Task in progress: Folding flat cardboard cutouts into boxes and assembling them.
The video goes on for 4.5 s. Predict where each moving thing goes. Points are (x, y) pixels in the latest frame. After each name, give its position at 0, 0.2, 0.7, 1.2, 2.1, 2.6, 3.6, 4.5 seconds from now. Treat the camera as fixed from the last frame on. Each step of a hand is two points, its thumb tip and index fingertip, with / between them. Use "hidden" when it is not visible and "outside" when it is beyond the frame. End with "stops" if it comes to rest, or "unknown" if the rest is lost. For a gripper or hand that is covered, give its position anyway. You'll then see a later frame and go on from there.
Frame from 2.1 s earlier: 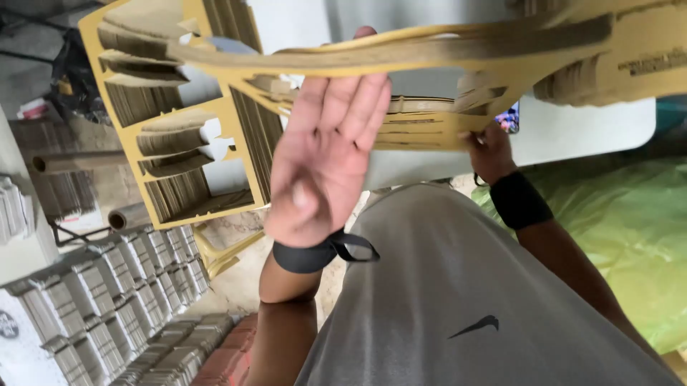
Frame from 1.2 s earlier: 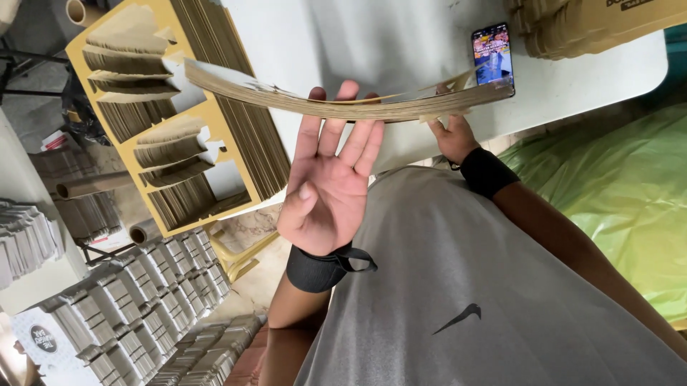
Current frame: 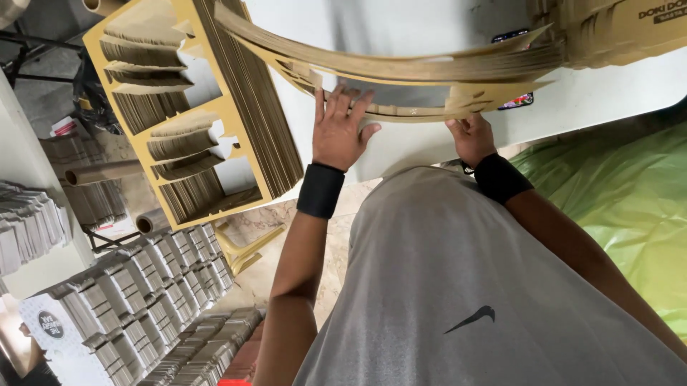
bundle of brown die-cut cardboard sheets: (397, 77) (391, 102) (406, 76) (410, 75) (395, 85) (391, 76) (398, 99) (394, 94)
left hand: (382, 125)/(374, 90) (386, 119)/(371, 116) (385, 116)/(382, 94) (395, 115)/(383, 105) (359, 86)/(351, 84) (365, 78)/(356, 83) (363, 179)/(354, 174) (357, 155)/(349, 156)
right hand: (453, 120)/(463, 111) (448, 115)/(457, 105) (450, 110)/(471, 82) (450, 112)/(470, 87) (451, 107)/(450, 96) (452, 103)/(452, 94) (448, 119)/(457, 115) (422, 137)/(427, 128)

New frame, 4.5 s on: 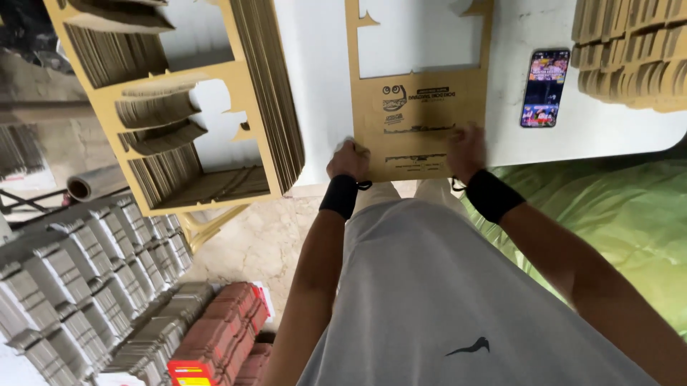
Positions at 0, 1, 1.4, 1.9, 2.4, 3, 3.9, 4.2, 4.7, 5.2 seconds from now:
bundle of brown die-cut cardboard sheets: (421, 91) (417, 88) (415, 85) (416, 90) (414, 92) (417, 93) (411, 94) (417, 95) (411, 105) (410, 101)
left hand: (369, 150)/(357, 149) (368, 152)/(359, 152) (367, 155)/(357, 154) (371, 169)/(370, 159) (359, 174)/(367, 165) (368, 180)/(384, 173) (371, 162)/(353, 171) (375, 167)/(356, 169) (376, 162)/(367, 131) (448, 178)/(464, 122)
right hand: (442, 142)/(448, 133) (371, 157)/(379, 169) (378, 156)/(386, 163) (374, 157)/(375, 166) (366, 165)/(375, 169) (408, 170)/(423, 175) (400, 164)/(420, 169) (430, 158)/(449, 177) (470, 171)/(453, 183) (462, 176)/(452, 188)

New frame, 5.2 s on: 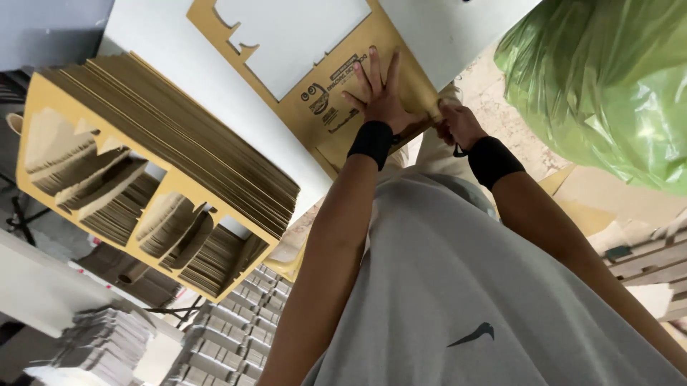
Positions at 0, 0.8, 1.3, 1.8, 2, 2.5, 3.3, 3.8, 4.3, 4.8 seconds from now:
bundle of brown die-cut cardboard sheets: (333, 75) (329, 75) (330, 73) (327, 77) (331, 78) (332, 79) (336, 83) (336, 77) (354, 68) (337, 71)
left hand: (426, 114)/(396, 52) (419, 111)/(391, 50) (429, 104)/(393, 51) (421, 105)/(390, 53) (413, 108)/(390, 57) (319, 133)/(292, 129) (296, 120)/(302, 122) (301, 116)/(306, 125) (319, 129)/(312, 125) (312, 140)/(303, 132)
right hand: (440, 101)/(439, 120) (440, 102)/(432, 129) (426, 95)/(423, 125) (419, 98)/(427, 127) (440, 109)/(437, 135) (433, 101)/(441, 80) (397, 98)/(403, 85) (308, 118)/(325, 127) (361, 121)/(369, 120) (318, 115)/(328, 124)

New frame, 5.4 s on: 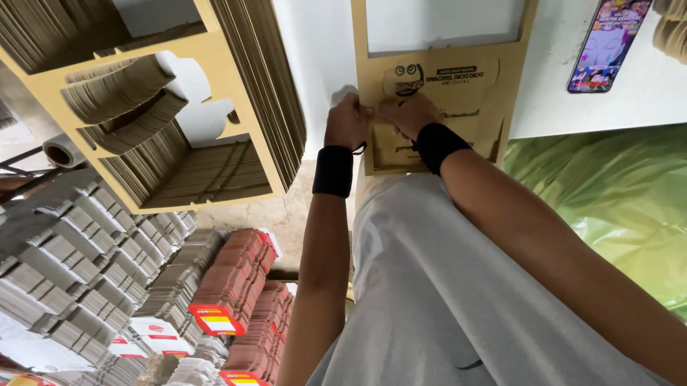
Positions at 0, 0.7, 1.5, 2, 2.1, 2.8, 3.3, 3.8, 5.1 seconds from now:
left hand: (370, 110)/(361, 110) (379, 130)/(369, 114) (383, 130)/(371, 140) (382, 127)/(376, 145) (374, 121)/(372, 138) (380, 129)/(381, 141) (377, 135)/(365, 130) (394, 107)/(367, 109) (387, 105)/(372, 83)
right hand: (375, 108)/(397, 127) (389, 122)/(400, 130) (379, 112)/(389, 126) (377, 108)/(390, 121) (374, 107)/(391, 123) (375, 110)/(387, 123) (381, 108)/(384, 110) (391, 148)/(413, 157) (393, 84)/(405, 113)

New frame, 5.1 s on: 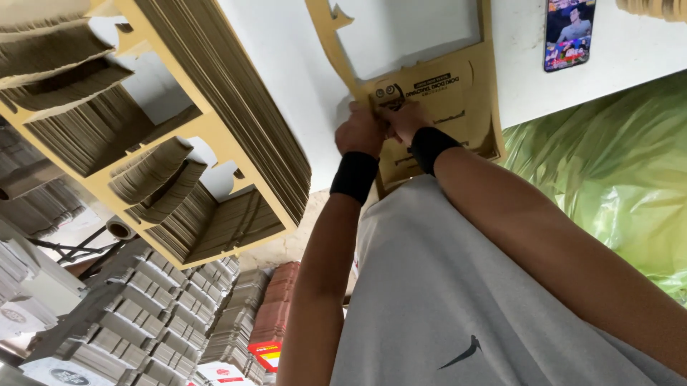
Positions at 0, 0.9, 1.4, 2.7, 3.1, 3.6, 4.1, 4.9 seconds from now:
left hand: (375, 127)/(357, 111) (377, 127)/(357, 102) (373, 129)/(349, 122) (375, 127)/(349, 115) (383, 117)/(337, 112) (476, 85)/(409, 62) stops
right hand: (375, 108)/(391, 131) (372, 111)/(385, 127) (379, 110)/(390, 131) (472, 70)/(499, 48) (494, 60)/(489, 60) (485, 68)/(491, 65) (461, 69)/(484, 69) (462, 73)/(485, 81)

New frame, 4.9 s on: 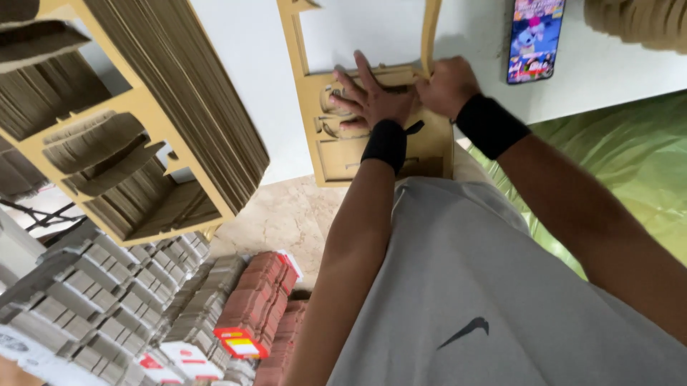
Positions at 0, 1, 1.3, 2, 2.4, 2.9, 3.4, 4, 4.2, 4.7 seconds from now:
left hand: (418, 89)/(354, 54) (418, 86)/(353, 51) (419, 94)/(354, 56) (432, 111)/(365, 62) (436, 109)/(367, 61) (432, 110)/(365, 62) (433, 109)/(361, 64) (414, 117)/(359, 64) (431, 107)/(363, 63) (435, 139)/(395, 68)
right hand: (418, 77)/(440, 88) (419, 78)/(440, 91) (443, 97)/(441, 87) (444, 106)/(445, 98) (448, 102)/(441, 103) (437, 116)/(439, 106) (442, 104)/(441, 103) (433, 119)/(430, 119) (440, 114)/(449, 101) (448, 116)/(450, 107)

